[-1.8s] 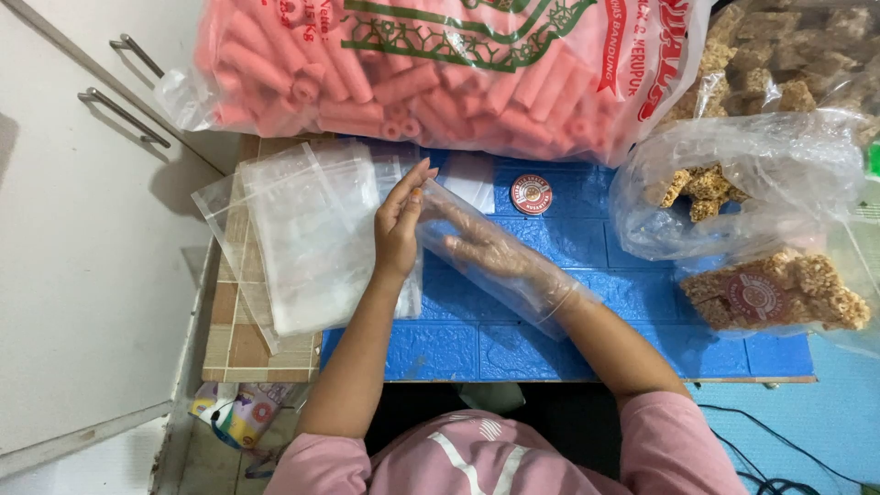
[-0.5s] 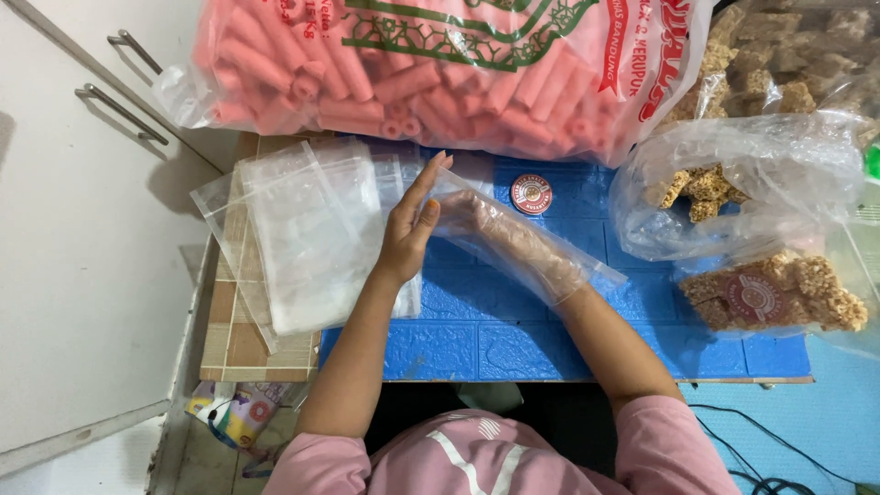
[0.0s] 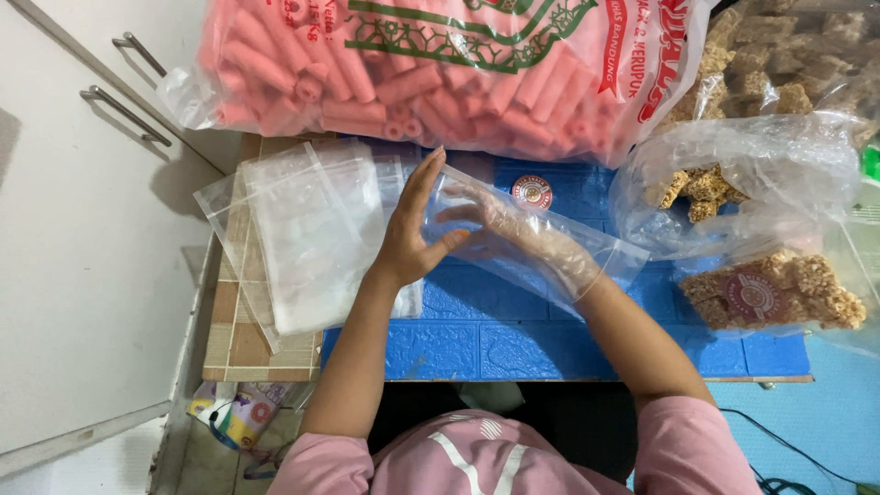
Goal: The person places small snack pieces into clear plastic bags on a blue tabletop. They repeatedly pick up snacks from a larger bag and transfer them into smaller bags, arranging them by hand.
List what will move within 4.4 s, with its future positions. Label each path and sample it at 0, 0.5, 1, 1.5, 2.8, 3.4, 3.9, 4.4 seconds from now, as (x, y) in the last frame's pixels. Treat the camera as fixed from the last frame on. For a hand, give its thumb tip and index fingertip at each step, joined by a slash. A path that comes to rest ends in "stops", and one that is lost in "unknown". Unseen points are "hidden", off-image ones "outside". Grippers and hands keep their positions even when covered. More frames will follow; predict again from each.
clear zip bag: (531, 237) (560, 227) (564, 227) (554, 206) stops
left hand: (471, 229)/(443, 156) (473, 253)/(488, 176) (471, 236)/(484, 176) (495, 262)/(472, 179) (498, 272)/(485, 185) (503, 265)/(484, 178) (499, 266)/(477, 175) (497, 264)/(468, 176)
right hand: (486, 213)/(444, 187) (497, 183)/(465, 192) (517, 203)/(492, 182) (651, 213)/(588, 206) (703, 202)/(695, 200) (653, 184)/(660, 184) (647, 189)/(667, 188) (667, 196)/(690, 179)

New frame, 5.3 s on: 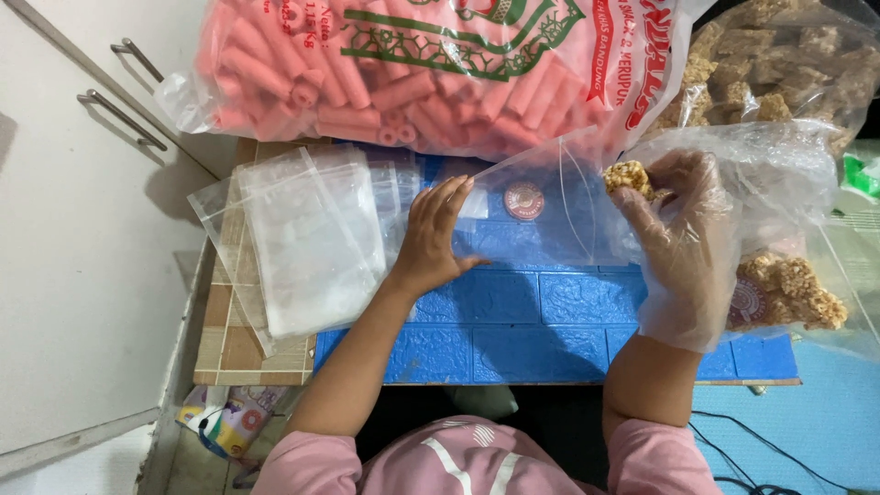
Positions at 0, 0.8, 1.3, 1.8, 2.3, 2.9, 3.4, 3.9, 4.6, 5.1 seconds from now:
clear zip bag: (550, 209) (546, 212) (547, 215) (532, 215) (539, 241) (538, 254) (537, 252) (535, 249) (531, 244) (529, 239)
puffed rice snack piece: (627, 180) (564, 220) (530, 226) (500, 214) (466, 234) (453, 239) (454, 241) (451, 237) (442, 239) (441, 241)
left hand: (492, 263)/(469, 187) (494, 261)/(473, 187) (501, 262)/(480, 187) (448, 213)/(425, 165) (436, 197)/(445, 178) (435, 199)/(451, 186) (440, 204)/(446, 198) (449, 204)/(437, 209) (441, 266)/(451, 218) (442, 259)/(443, 230)
right hand: (619, 186)/(654, 175) (569, 234)/(560, 204) (565, 189)/(539, 177) (500, 236)/(506, 214) (462, 245)/(471, 225) (452, 254)/(458, 233) (457, 258)/(454, 228) (452, 244)/(452, 225) stops

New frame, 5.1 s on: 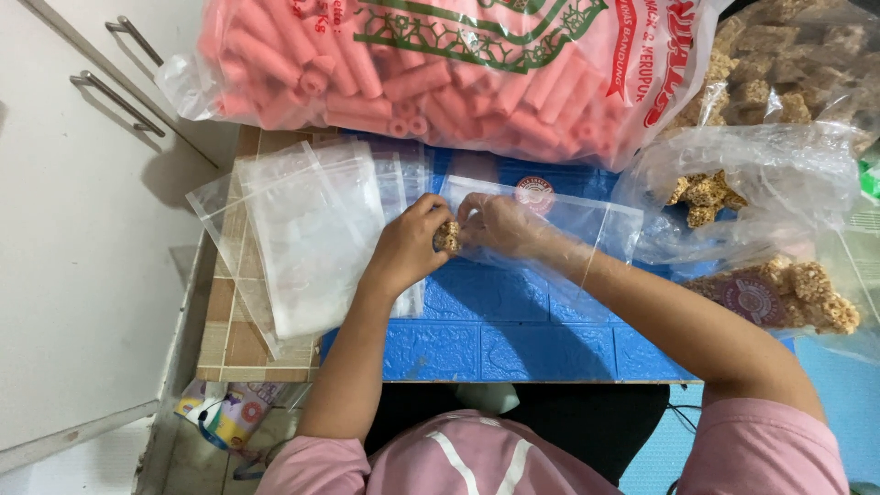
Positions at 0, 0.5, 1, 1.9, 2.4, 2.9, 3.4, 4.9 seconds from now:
clear zip bag: (539, 237) (537, 229) (530, 212) (538, 215) (541, 214) (541, 212) (540, 216) (538, 205)
puffed rice snack piece: hidden hidden hidden hidden hidden (682, 187) (694, 189) (713, 211)
left hand: (449, 256)/(451, 226) (455, 250)/(454, 230) (462, 249)/(453, 223) (460, 253)/(459, 220) (461, 257)/(462, 222) (463, 255)/(463, 221) (462, 255)/(460, 220) (464, 246)/(458, 219)
right hand: (462, 236)/(461, 225) (490, 240)/(486, 234) (594, 230)/(560, 197) (662, 194)/(666, 185) (680, 189)/(686, 205) (682, 193)/(702, 196) (686, 195)/(712, 166) (708, 233)/(735, 196)

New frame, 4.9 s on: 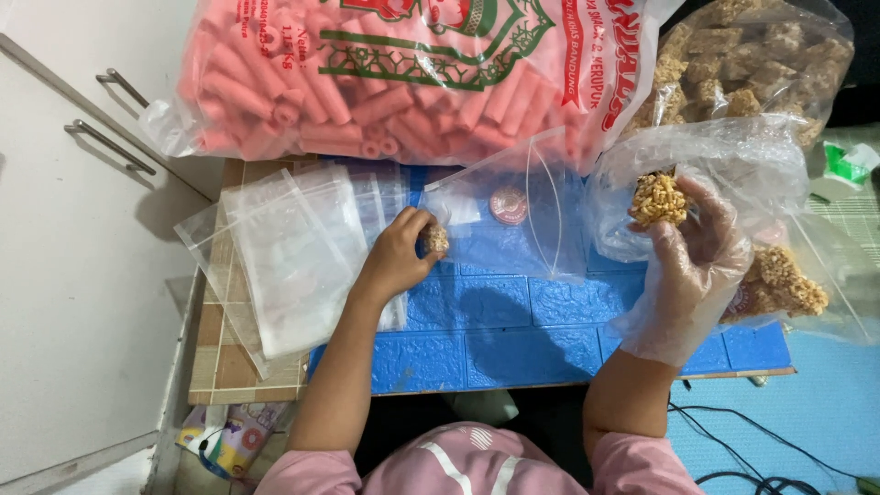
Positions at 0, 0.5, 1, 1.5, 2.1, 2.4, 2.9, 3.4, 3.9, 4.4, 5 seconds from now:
clear zip bag: (512, 212) (507, 210) (507, 204) (506, 205) (502, 210) (503, 215) (519, 223) (525, 232) (524, 234) (523, 239) (524, 243)
puffed rice snack piece: (659, 201) (615, 211) (604, 205) (582, 209) (535, 227) (516, 235) (469, 223) (456, 230) (455, 228) hidden hidden
left hand: (444, 256)/(436, 231) (441, 254)/(432, 232) (434, 256)/(428, 228) (435, 251)/(426, 226) (432, 248)/(426, 224) (430, 246)/(424, 225) (433, 250)/(432, 231) (436, 253)/(438, 234) (436, 251)/(441, 228) (443, 255)/(427, 195) (439, 236)/(437, 189)
right hand: (655, 222)/(678, 185) (616, 231)/(631, 191) (600, 222)/(613, 184) (574, 225)/(582, 193) (549, 234)/(523, 202) (530, 241)/(502, 212) (466, 240)/(463, 213) (457, 243)/(465, 221) (446, 238)/(458, 219) (445, 238)/(456, 216) (436, 236)/(439, 213)

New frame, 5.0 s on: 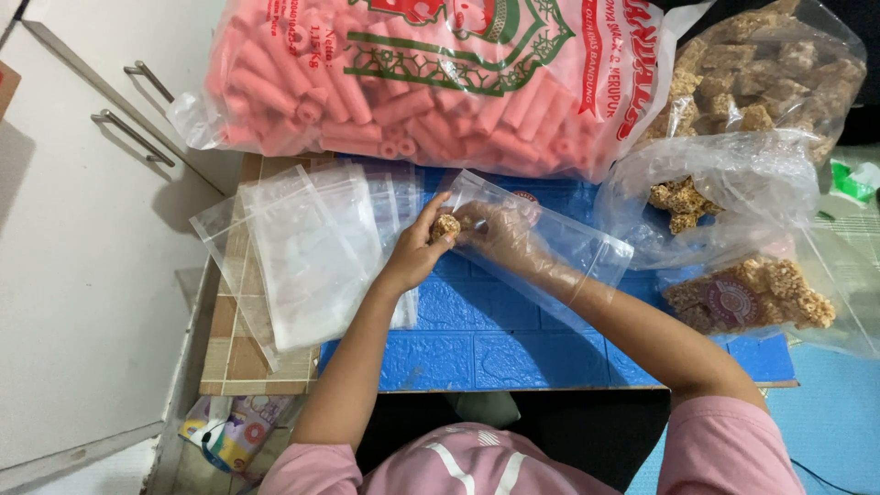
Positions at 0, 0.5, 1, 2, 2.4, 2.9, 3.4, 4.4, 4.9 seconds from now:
clear zip bag: (533, 247) (532, 250) (538, 255) (538, 247) (540, 245) (538, 240) (534, 234) (518, 221) (517, 215)
left hand: (451, 238)/(450, 191) (451, 234)/(452, 191) (456, 237)/(459, 192) (464, 247)/(447, 188) (462, 253)/(459, 223) (449, 260)/(458, 223) (445, 255)/(454, 226) (451, 250)/(444, 222) (451, 252)/(444, 223)
right hand: (447, 238)/(450, 216) (450, 241)/(450, 224) (460, 240)/(455, 220) (469, 242)/(455, 243) (471, 242)/(460, 229) (472, 244)/(455, 227) (477, 238)/(452, 216) (543, 224)/(516, 200) (668, 240)/(660, 213)

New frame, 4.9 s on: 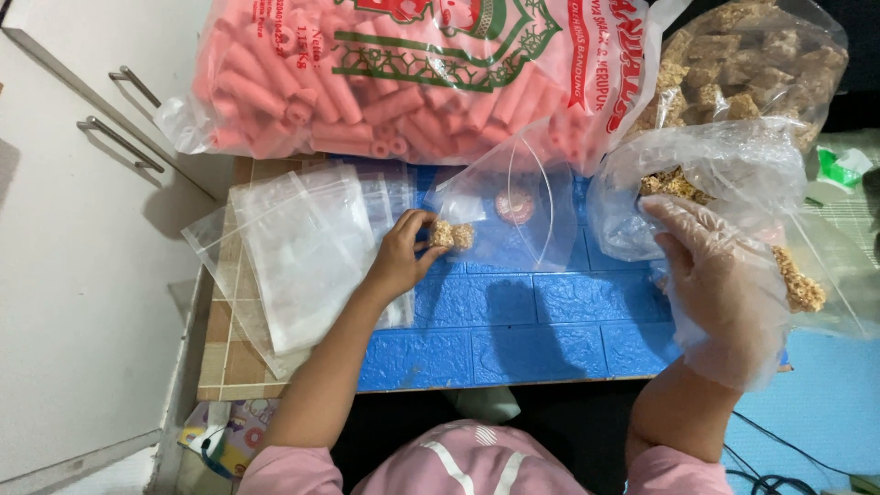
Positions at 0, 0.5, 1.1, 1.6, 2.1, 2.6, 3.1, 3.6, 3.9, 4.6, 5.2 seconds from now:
clear zip bag: (512, 209) (532, 240) (534, 247) (527, 241) (527, 242) (528, 237) (526, 235) (528, 226) (526, 225) (514, 225) (518, 220)
puffed rice snack piece: (441, 234) (463, 256) (469, 263) (464, 259) stops
puffed rice snack piece: (462, 237) (483, 263) (489, 272) (485, 268) (483, 264) (481, 261) stops
puffed rice snack piece: hidden hidden hidden (659, 180) (658, 183) (662, 208) (603, 210) (578, 201) (564, 196) (511, 205) (491, 218)
left hand: (447, 249)/(439, 219) (463, 270)/(460, 241) (469, 278)/(467, 249) (464, 274)/(461, 246) (464, 271)/(460, 238) (462, 272)/(462, 216) (463, 272)/(464, 217) (461, 269)/(461, 215) (463, 270)/(457, 216) stops
right hand: (662, 228)/(653, 202) (647, 212)/(648, 188) (653, 186)/(654, 191) (651, 171)/(670, 181) (655, 188)/(675, 174) (660, 225)/(673, 194) (616, 229)/(630, 197) (585, 214)/(585, 194) (567, 213)/(568, 186) (522, 226)/(526, 209) (525, 182)/(530, 182)

